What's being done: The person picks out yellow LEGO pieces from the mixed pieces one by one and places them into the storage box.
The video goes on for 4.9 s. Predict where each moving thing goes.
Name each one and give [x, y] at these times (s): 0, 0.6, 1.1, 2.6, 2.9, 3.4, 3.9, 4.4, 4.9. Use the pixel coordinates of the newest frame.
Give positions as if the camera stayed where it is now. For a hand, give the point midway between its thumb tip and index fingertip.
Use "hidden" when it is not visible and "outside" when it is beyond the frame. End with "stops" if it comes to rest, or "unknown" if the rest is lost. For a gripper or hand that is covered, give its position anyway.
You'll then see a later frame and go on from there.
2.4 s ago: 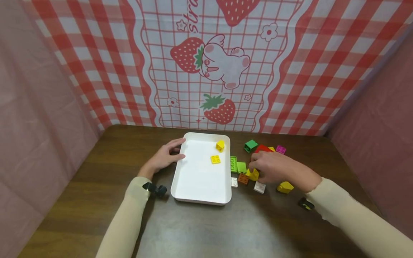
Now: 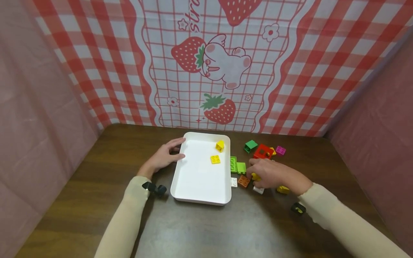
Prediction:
yellow wedge-shaped LEGO brick: [255, 176] [255, 176] [254, 176] [258, 169] [258, 165] [253, 164] [245, 165] [239, 165] [233, 165]
right hand: [254, 183] [254, 181] [255, 182] [258, 176] [258, 172] [252, 171] [245, 171] [238, 171] [233, 173]

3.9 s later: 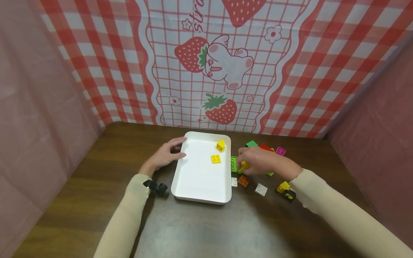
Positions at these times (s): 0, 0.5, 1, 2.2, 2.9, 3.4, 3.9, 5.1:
yellow wedge-shaped LEGO brick: [245, 165] [240, 165] [234, 165] [220, 163] [216, 169] [215, 174] stops
right hand: [245, 171] [239, 171] [233, 172] [220, 170] [216, 177] [217, 181] stops

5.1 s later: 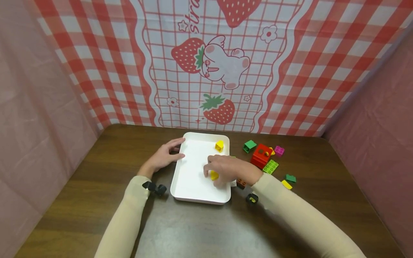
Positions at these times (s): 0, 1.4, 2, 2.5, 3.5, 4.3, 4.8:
right hand: [214, 181] [215, 171] [220, 171] [230, 175] [254, 181] [280, 180] [281, 189]

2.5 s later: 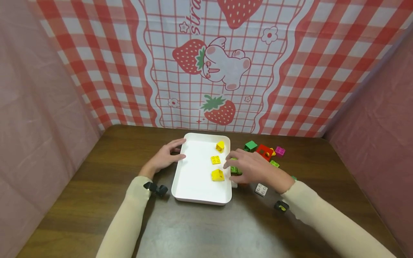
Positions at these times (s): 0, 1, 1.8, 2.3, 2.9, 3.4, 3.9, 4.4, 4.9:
right hand: [231, 175] [255, 182] [280, 181] [281, 189] [282, 194] stops

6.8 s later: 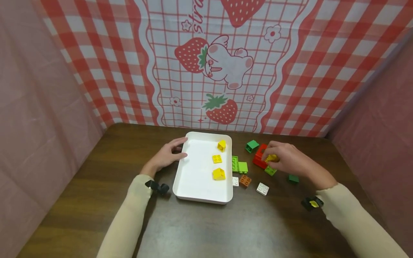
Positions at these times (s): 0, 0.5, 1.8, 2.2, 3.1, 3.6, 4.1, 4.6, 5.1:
yellow wedge-shaped LEGO brick: [272, 158] [260, 152] [229, 141] [221, 135] [209, 129] [208, 139] [209, 147] stops
right hand: [268, 163] [256, 159] [228, 147] [220, 142] [207, 133] [208, 143] [211, 153] stops

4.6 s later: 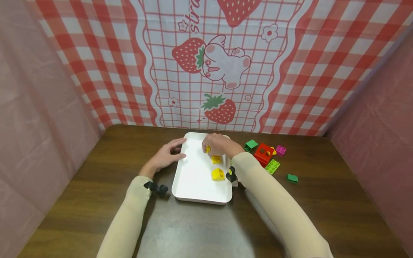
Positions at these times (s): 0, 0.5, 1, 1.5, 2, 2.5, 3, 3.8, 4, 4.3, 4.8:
right hand: [210, 155] [209, 154] [209, 155] [210, 149] [211, 144] [216, 143] [224, 141] [238, 138] [241, 137] [246, 137] [259, 136]

